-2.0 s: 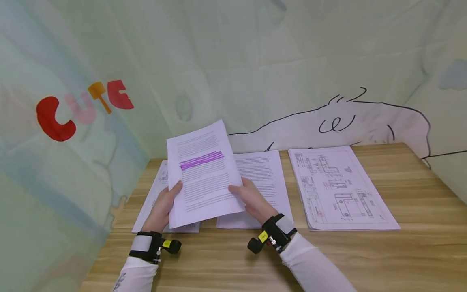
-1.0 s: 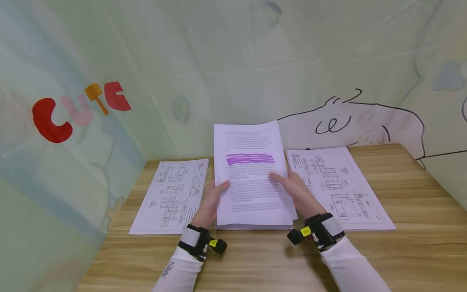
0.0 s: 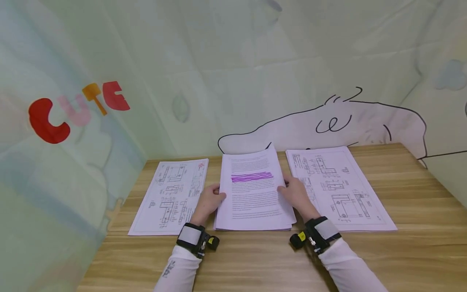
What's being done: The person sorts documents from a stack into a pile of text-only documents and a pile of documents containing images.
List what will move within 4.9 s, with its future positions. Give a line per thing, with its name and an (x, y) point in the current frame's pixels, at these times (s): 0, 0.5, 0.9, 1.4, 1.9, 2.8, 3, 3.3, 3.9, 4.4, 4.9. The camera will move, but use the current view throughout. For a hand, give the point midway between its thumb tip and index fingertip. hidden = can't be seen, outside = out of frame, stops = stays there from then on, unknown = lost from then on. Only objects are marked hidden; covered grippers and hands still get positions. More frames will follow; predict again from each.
technical drawing sheet with red stamp: (172, 195) (172, 195) (172, 195) (172, 195) (172, 195) (171, 200) (171, 198) (175, 197) (188, 183) (207, 176) (238, 174)
left hand: (229, 189) (228, 189) (219, 183) (186, 183) (163, 194) (161, 202) (163, 202) (168, 202) (174, 193) (195, 180) (225, 180)
right hand: (284, 179) (279, 183) (275, 180) (249, 183) (217, 194) (206, 195) (207, 194) (208, 193) (221, 188) (242, 184) (266, 170)

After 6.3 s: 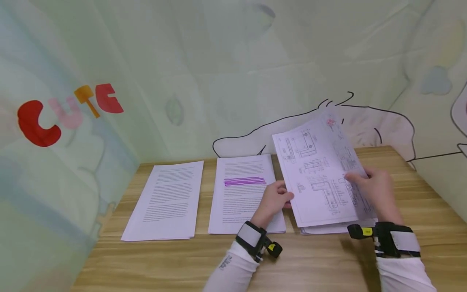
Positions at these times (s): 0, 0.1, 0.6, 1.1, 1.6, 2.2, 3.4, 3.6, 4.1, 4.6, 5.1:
technical drawing sheet with red stamp: (321, 170) (323, 174) (327, 188) (324, 189) (325, 189) stops
left hand: (297, 187) (299, 191) (303, 199) (302, 200) (306, 200) (268, 180) (157, 188) (154, 193) (158, 197) unknown
right hand: (354, 171) (356, 175) (361, 183) (360, 185) (358, 181) (319, 170) (230, 183) (218, 189) (205, 197) (206, 196) (202, 199)

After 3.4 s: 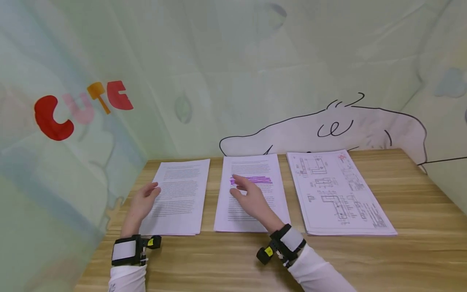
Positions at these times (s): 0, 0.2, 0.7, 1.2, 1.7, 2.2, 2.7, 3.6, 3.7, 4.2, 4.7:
plain text sheet: (176, 195) (176, 195) (178, 196) (178, 195) (182, 195) (193, 182) (217, 174) (254, 177) (255, 179) (254, 185) (252, 191)
right hand: (236, 182) (224, 187) (211, 195) (212, 194) (208, 196) (221, 189) (247, 183) (281, 171) (282, 173) (285, 178) (284, 186)

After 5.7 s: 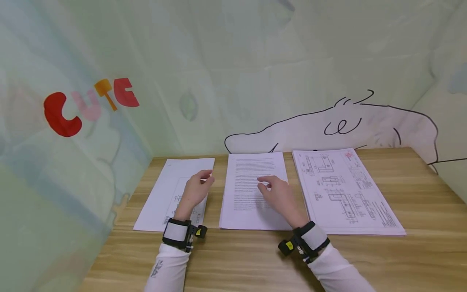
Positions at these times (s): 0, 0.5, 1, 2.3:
left hand: (217, 174) (178, 185) (170, 193) (178, 193)
right hand: (263, 181) (228, 186) (212, 193) (218, 195)

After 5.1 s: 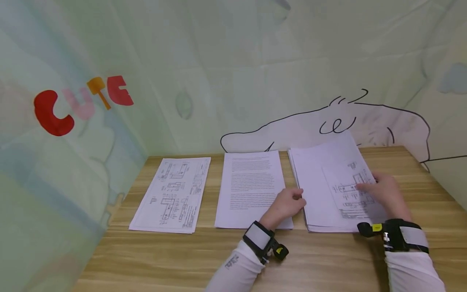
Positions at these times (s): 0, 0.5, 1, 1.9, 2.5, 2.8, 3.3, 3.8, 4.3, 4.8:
full-page technical drawing sheet: (174, 194) (174, 194) (174, 194) (174, 194) (174, 194) (174, 194) (175, 193) (178, 194) (182, 189) (183, 176)
left hand: (310, 195) (311, 198) (296, 186) (195, 179) (169, 189) (166, 191) (165, 193) (169, 194) (170, 192) (154, 182)
right hand: (366, 180) (367, 181) (357, 161) (272, 171) (224, 185) (211, 191) (210, 192) (211, 191) (214, 193) (221, 188)

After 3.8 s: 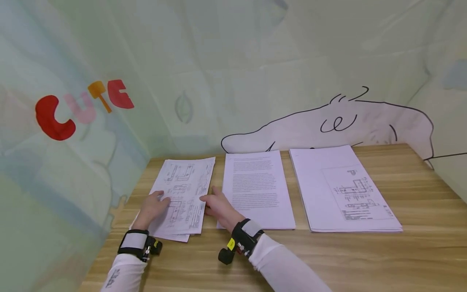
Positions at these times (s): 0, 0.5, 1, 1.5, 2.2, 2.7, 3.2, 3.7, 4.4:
full-page technical drawing sheet: (180, 195) (184, 191) (185, 178) (184, 183) (192, 159) (219, 172) (257, 167) (296, 166) (337, 179)
left hand: (171, 195) (172, 193) (156, 183) unknown
right hand: (213, 192) (216, 194) (223, 189) (220, 188) (236, 166) (249, 159) (284, 162) (326, 159) (370, 167)

